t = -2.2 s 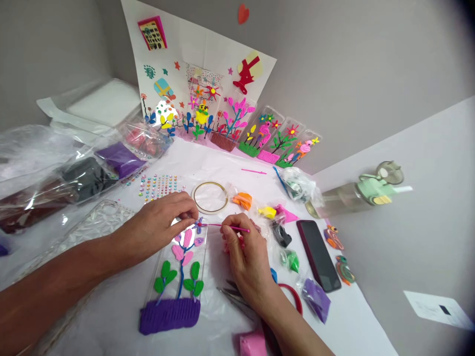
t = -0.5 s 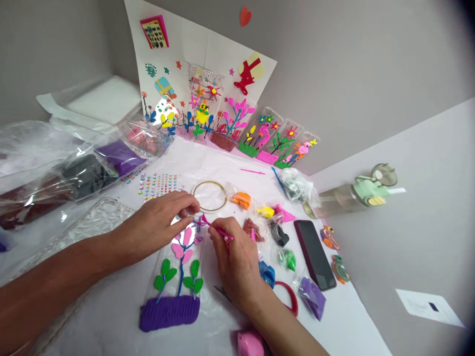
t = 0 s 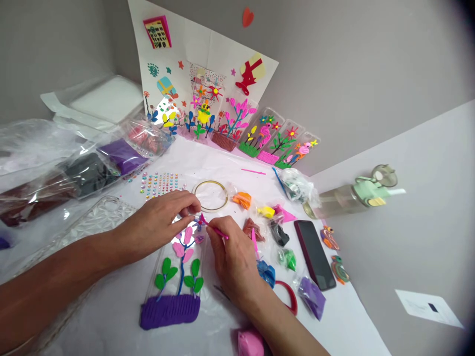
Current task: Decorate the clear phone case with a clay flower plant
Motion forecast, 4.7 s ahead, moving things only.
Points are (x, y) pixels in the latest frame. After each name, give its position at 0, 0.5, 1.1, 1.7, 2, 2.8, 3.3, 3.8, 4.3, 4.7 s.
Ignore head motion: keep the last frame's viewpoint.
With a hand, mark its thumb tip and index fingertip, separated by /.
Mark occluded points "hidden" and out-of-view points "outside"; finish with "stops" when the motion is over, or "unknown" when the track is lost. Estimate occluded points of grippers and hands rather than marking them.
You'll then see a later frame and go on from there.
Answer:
pink plastic sculpting tool: (215, 228) (215, 230) (212, 229) (215, 224) (214, 226) (220, 222) (217, 222) (213, 223) (229, 227) outside
left hand: (193, 216)/(197, 217) (195, 216)/(197, 217) (188, 217)/(197, 217) (187, 218)/(198, 210) (186, 219)/(198, 210) (190, 215)/(198, 212) (192, 215)/(198, 212) (192, 215)/(198, 213) (197, 194)/(196, 194) (196, 177)/(196, 176)
right hand: (213, 228)/(204, 233) (214, 229)/(204, 235) (215, 229)/(204, 236) (215, 224)/(208, 231) (213, 225)/(206, 232) (220, 219)/(215, 227) (216, 220)/(212, 226) (215, 223)/(209, 230) (237, 222)/(231, 231) outside

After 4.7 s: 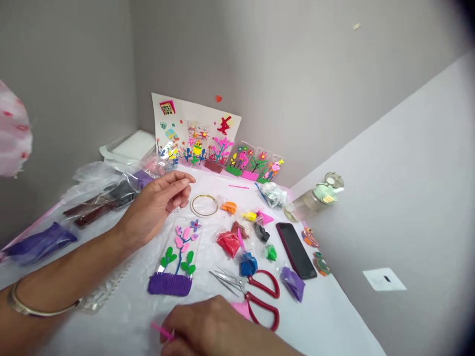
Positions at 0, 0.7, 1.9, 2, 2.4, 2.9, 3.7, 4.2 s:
clear phone case with clay flower and purple base: (177, 255) (178, 256) (187, 255) (191, 254) (195, 257) (196, 256) (194, 249) (193, 251)
pink plastic sculpting tool: (163, 332) (164, 353) stops
left hand: (193, 182)/(193, 183) (175, 231)/(170, 216) (175, 239)/(179, 223) (178, 241)/(183, 231) (180, 249)/(180, 242) (182, 249)/(183, 244) (180, 244)/(180, 237) (180, 244)/(180, 238)
right hand: (160, 352)/(169, 354) (200, 265)/(194, 239) (210, 267)/(202, 251) (216, 264)/(206, 248) (216, 267)/(208, 251) (216, 267)/(210, 251) (214, 265)/(208, 255) (210, 265)/(205, 257)

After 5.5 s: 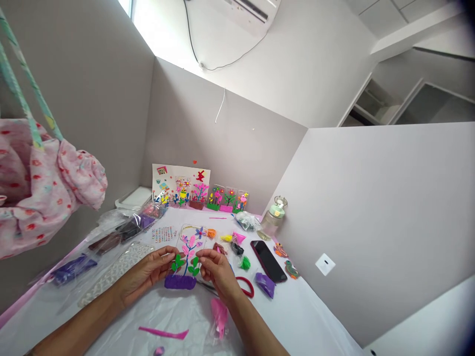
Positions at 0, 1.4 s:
clear phone case with clay flower and purple base: (186, 259) (217, 202)
left hand: (178, 254)/(178, 254) (175, 249)/(175, 244)
right hand: (197, 258)/(195, 256) (222, 197)/(222, 198)

